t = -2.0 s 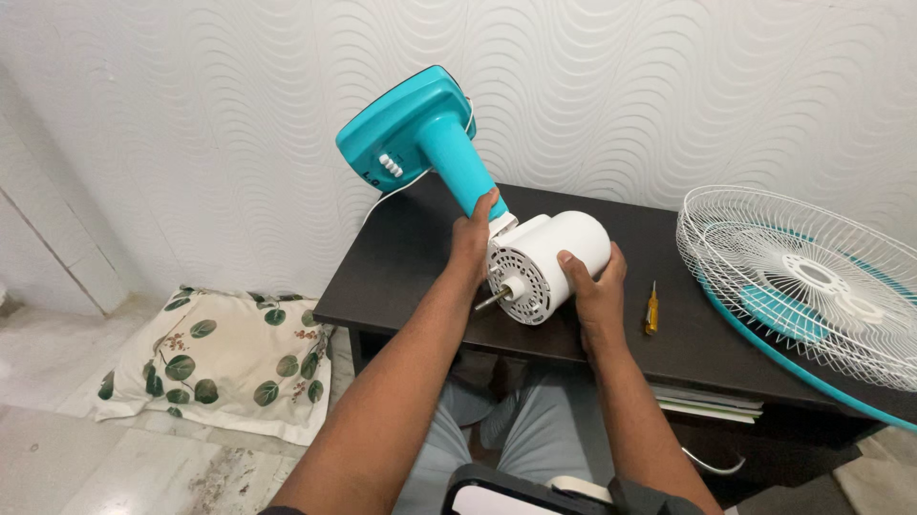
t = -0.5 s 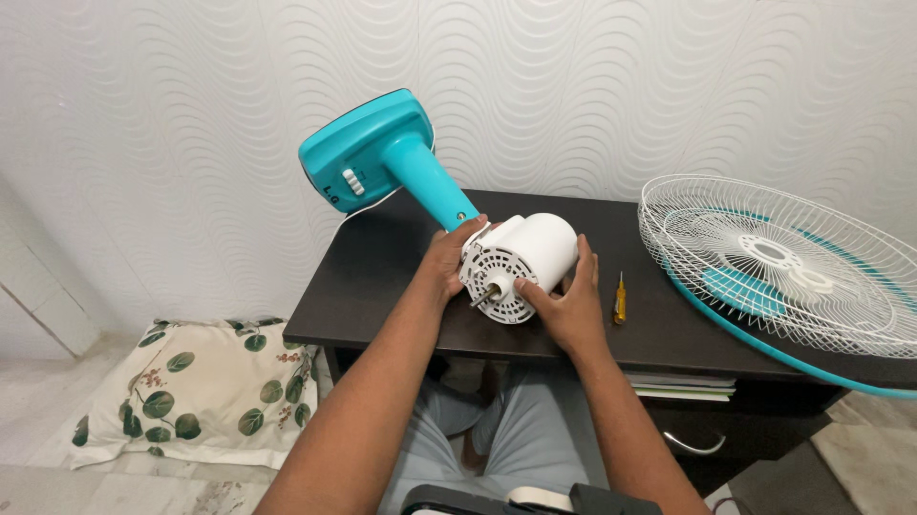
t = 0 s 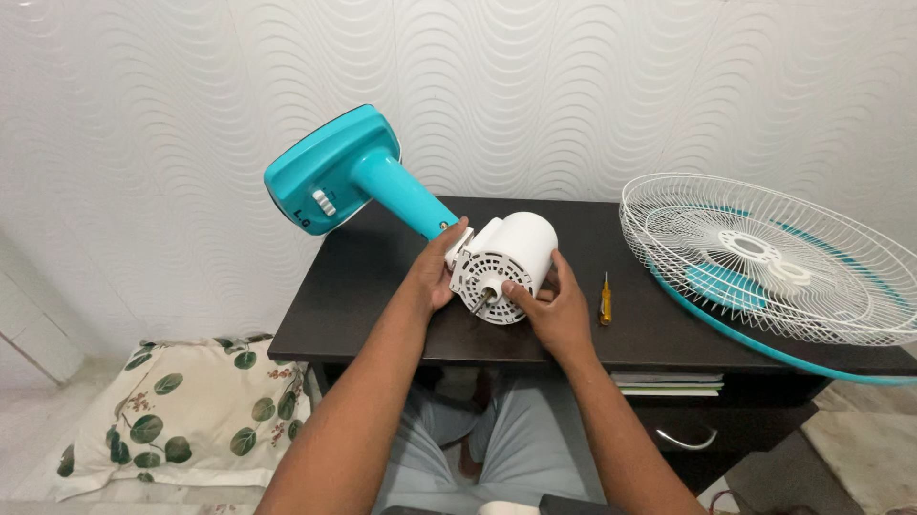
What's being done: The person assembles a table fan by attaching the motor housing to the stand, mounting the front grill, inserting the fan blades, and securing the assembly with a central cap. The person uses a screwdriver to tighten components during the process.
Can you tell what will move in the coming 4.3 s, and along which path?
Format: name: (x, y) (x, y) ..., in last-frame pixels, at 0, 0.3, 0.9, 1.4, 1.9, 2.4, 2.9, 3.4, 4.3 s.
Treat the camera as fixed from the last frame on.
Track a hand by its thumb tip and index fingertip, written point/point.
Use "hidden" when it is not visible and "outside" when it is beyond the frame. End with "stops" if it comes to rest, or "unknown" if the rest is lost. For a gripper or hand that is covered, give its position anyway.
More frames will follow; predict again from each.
left hand: (462, 223)/(470, 233) (469, 224)/(485, 238) (473, 225)/(489, 238) (474, 228)/(486, 237) (476, 226)/(493, 237) (477, 227)/(494, 238) (478, 231)/(496, 242) stops
right hand: (507, 287)/(556, 256) (524, 275)/(557, 253) (534, 270)/(558, 243) (538, 271)/(557, 245) (539, 267)/(557, 240) (538, 269)/(555, 243) (539, 270)/(552, 247) (541, 271)/(552, 249) (546, 274)/(553, 250)

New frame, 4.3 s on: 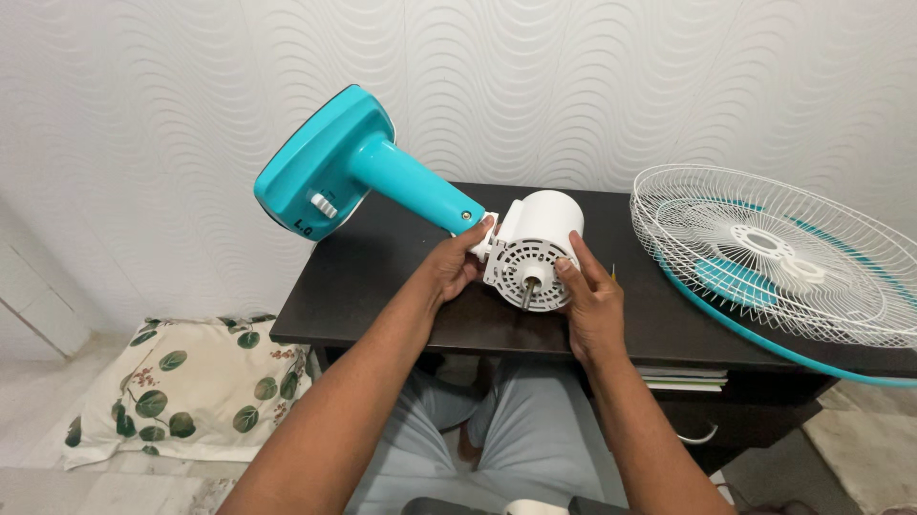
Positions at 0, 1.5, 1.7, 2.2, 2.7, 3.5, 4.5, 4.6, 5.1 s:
right hand: (561, 262)/(568, 237) (536, 260)/(589, 230) (536, 263)/(591, 233) (532, 263)/(590, 229) (537, 266)/(585, 229) (542, 263)/(577, 232) (535, 268)/(576, 233) (535, 267)/(577, 230) (533, 267)/(588, 226)

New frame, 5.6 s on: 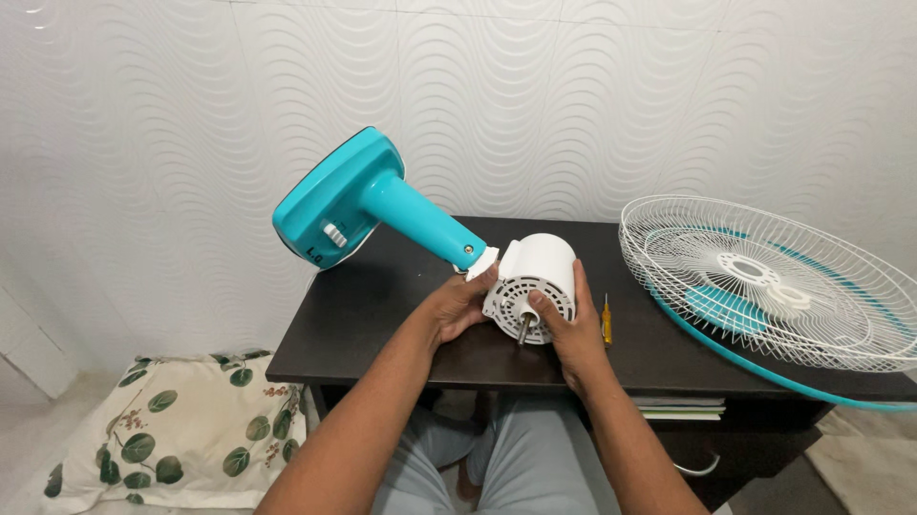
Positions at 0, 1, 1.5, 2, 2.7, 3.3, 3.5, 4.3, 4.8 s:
left hand: (496, 266)/(509, 265) (501, 276)/(502, 264) (503, 278)/(507, 266) (483, 254)/(499, 264) (490, 258)/(501, 261) (479, 249)/(500, 262) (477, 248)/(501, 264) (558, 349)/(576, 361) (531, 330)/(550, 317)
right hand: (532, 292)/(573, 264) (538, 287)/(569, 265) (536, 290)/(569, 265) (545, 290)/(572, 264) (560, 292)/(567, 263) (540, 289)/(565, 265) (540, 288)/(563, 265) (540, 293)/(560, 273) (533, 298)/(555, 282)

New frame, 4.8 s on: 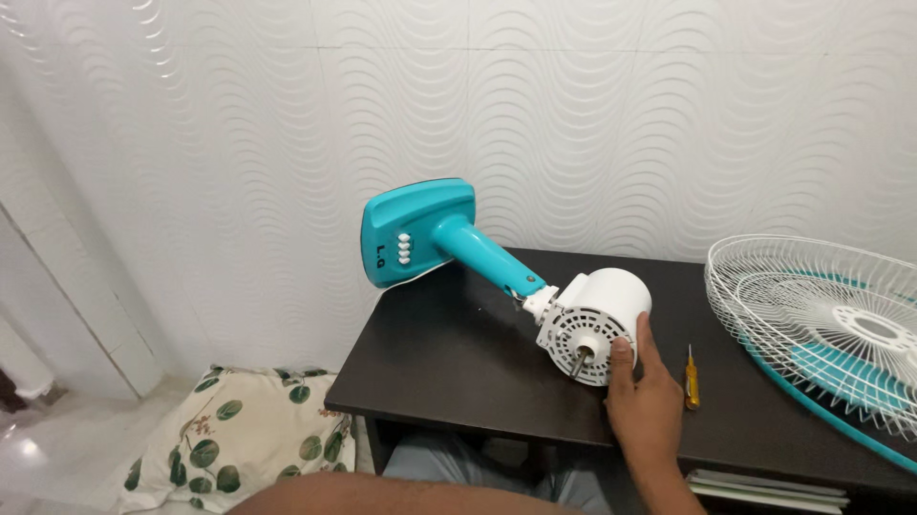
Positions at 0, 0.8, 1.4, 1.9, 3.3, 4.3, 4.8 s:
teal fan stand with white motor: (506, 269) (523, 277) (516, 264) (520, 264) (511, 265) (509, 262) (496, 279)
left hand: (627, 388)/(647, 374) (600, 370)/(635, 332) (612, 316)/(596, 271) (591, 333)/(571, 287) (574, 351)/(570, 288) (551, 341)/(566, 282) (561, 337)/(563, 307)
right hand: (616, 344)/(641, 327) (632, 336)/(665, 320) (619, 353)/(663, 322) (619, 351)/(663, 328) (630, 368)/(658, 329) (639, 361)/(661, 331) (648, 361)/(661, 331)

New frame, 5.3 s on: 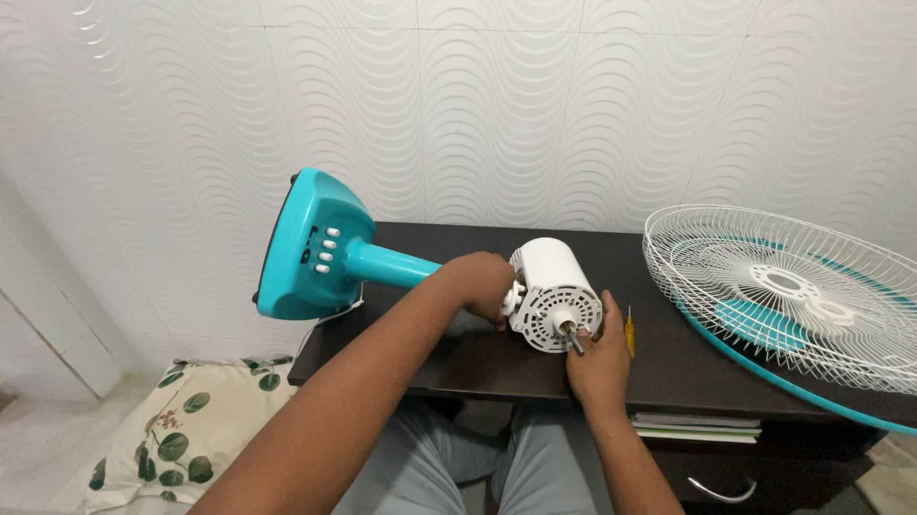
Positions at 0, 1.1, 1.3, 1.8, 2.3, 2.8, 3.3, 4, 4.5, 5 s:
teal fan stand with white motor: (420, 275) (433, 306) (436, 308) (435, 313) (438, 316) (437, 315) (444, 316) (443, 317) (441, 315) (451, 316)
left hand: (497, 330)/(495, 302) (523, 315)/(509, 328) (525, 316)/(520, 246) (527, 287)/(561, 243) (513, 292)/(562, 247) (533, 278)/(558, 254) (547, 289)/(560, 247) (536, 267)/(552, 265) (548, 287)/(559, 255) (560, 278)/(517, 247)
right hand: (578, 332)/(604, 295) (544, 306)/(602, 252) (546, 304)/(592, 256) (528, 296)/(553, 274) (534, 286)/(554, 272) (537, 292)/(561, 268) (540, 295)/(564, 268) (536, 299)/(549, 278) (550, 322)/(608, 272) (550, 341)/(601, 290)

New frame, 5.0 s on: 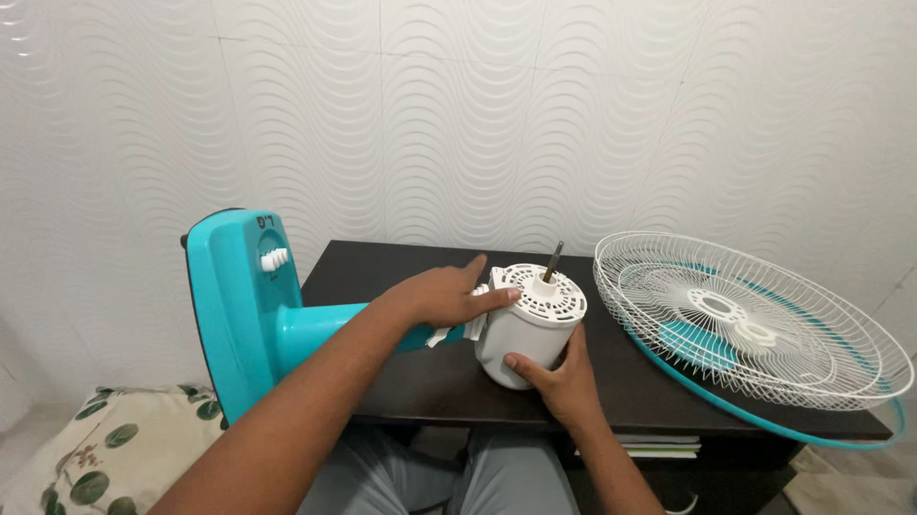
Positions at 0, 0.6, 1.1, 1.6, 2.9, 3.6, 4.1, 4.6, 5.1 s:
teal fan stand with white motor: (408, 332) (394, 311) (391, 302) (391, 305) (387, 296) (385, 292) (380, 289) (364, 287) (361, 290)
yellow screwdriver: (583, 352) (583, 352) (583, 352) (583, 352) (583, 352) (588, 356) (593, 372) (586, 406) (578, 387)
left hand: (516, 295)/(475, 263) (509, 317)/(495, 285) (505, 292)/(488, 281) (506, 310)/(488, 271) (498, 346)/(489, 267) (510, 332)/(488, 260) (508, 324)/(484, 251) (494, 296)/(481, 274) (497, 298)/(483, 301)
right hand: (507, 357)/(554, 306) (499, 356)/(536, 318) (522, 346)/(551, 306) (528, 345)/(541, 313) (511, 360)/(553, 314) (582, 358)/(590, 332) (595, 367)/(599, 358) (570, 385)/(578, 371) (565, 364)/(570, 354)

